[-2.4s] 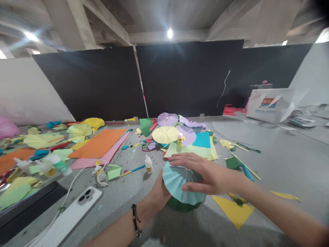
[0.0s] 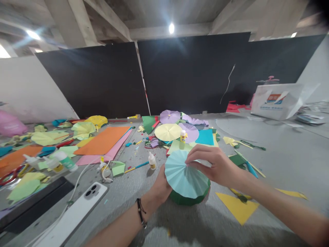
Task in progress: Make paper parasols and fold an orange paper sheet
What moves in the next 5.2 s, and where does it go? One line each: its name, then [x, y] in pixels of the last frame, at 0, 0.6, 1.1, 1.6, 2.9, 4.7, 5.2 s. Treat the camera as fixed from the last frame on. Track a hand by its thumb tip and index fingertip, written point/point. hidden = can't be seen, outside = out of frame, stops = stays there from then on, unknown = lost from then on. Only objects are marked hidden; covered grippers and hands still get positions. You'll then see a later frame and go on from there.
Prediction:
light blue and green pleated paper parasol: [186, 173] [185, 171] [192, 169] [193, 175] [196, 182] [206, 182] [204, 178]
left hand: [182, 171]/[180, 165] [191, 174]/[191, 172] [172, 155]/[178, 152] [192, 181]/[192, 178] [191, 181]/[190, 186] [193, 189]/[193, 187] [190, 187]/[190, 187]
right hand: [191, 162]/[186, 166] [197, 171]/[191, 162] [202, 157]/[202, 156] [198, 161]/[197, 160] [196, 183]/[195, 184] unknown

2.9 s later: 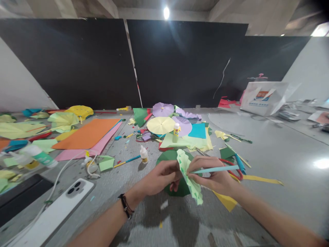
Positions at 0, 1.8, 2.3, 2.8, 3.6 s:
light blue and green pleated paper parasol: [189, 176] [200, 175] [198, 172] [198, 171] [189, 171]
left hand: [185, 174]/[183, 179] [187, 183]/[187, 181] [184, 181]/[184, 181] [183, 179]/[184, 178] [181, 174]/[183, 175]

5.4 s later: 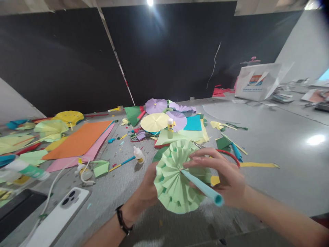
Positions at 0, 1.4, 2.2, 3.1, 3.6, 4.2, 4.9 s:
light blue and green pleated paper parasol: [180, 177] [176, 187] [187, 186] [188, 186] [187, 185] [185, 180] [183, 177]
right hand: [192, 180]/[195, 161] [191, 188]/[186, 177] [193, 179]/[189, 175] [195, 178]/[192, 175] [195, 177]/[191, 174] [195, 174]/[190, 171] [196, 170]/[196, 168]

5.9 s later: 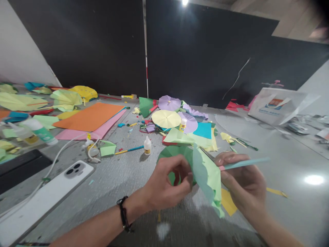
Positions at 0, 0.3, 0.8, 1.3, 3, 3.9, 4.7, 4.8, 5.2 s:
light blue and green pleated paper parasol: [207, 177] [210, 175] [213, 174] [211, 166] [162, 191] [181, 156] [171, 157] [172, 158] [174, 166]
red creased paper circle: hidden hidden hidden hidden [206, 153] [212, 139] [213, 141] [214, 140] [206, 145]
left hand: [190, 179]/[188, 179] [191, 178]/[187, 179] [192, 184]/[189, 183] [191, 174]/[193, 170] [142, 195]/[152, 198] [170, 163]/[172, 168] [165, 155]/[160, 158] [165, 155]/[159, 158] [169, 157]/[163, 159]
right hand: [219, 169]/[226, 165] [222, 165]/[226, 159] [220, 163]/[221, 160] [220, 161]/[212, 160] [217, 144]/[211, 143] [227, 135]/[224, 134] [227, 136]/[224, 136] [226, 136]/[228, 133] [199, 167]/[196, 159]

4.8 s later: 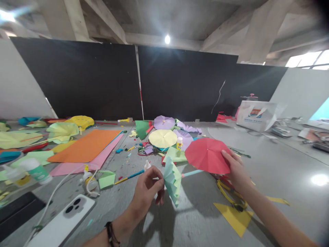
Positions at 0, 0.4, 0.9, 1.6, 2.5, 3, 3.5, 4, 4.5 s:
light blue and green pleated paper parasol: [173, 180] [176, 188] [183, 192] [180, 184] [181, 184] [181, 183] [175, 182] [176, 190] [185, 196]
red creased paper circle: [208, 156] [201, 164] [201, 164] [201, 164] [201, 164] [201, 164] [201, 164] [202, 162] [213, 147]
left hand: [166, 178]/[161, 182] [170, 180]/[164, 183] [178, 188]/[172, 189] [171, 187]/[168, 191] [172, 195]/[175, 198] [172, 193]/[174, 194] [168, 175]/[162, 180] [170, 177]/[163, 183] [178, 186]/[173, 189]
right hand: [219, 150]/[220, 147] [200, 185]/[195, 178] [193, 193]/[188, 193] [199, 189]/[195, 182] [196, 193]/[201, 189] [197, 192]/[203, 190] [200, 178]/[198, 162] [206, 175]/[196, 165] [225, 158]/[215, 148]

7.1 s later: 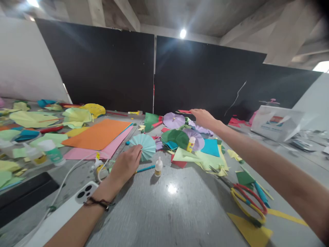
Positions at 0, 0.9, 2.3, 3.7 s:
red creased paper circle: [186, 112] [177, 135] [197, 124] hidden
right hand: [188, 121]/[187, 117] [188, 150]/[179, 140] [197, 132]/[197, 128] unknown

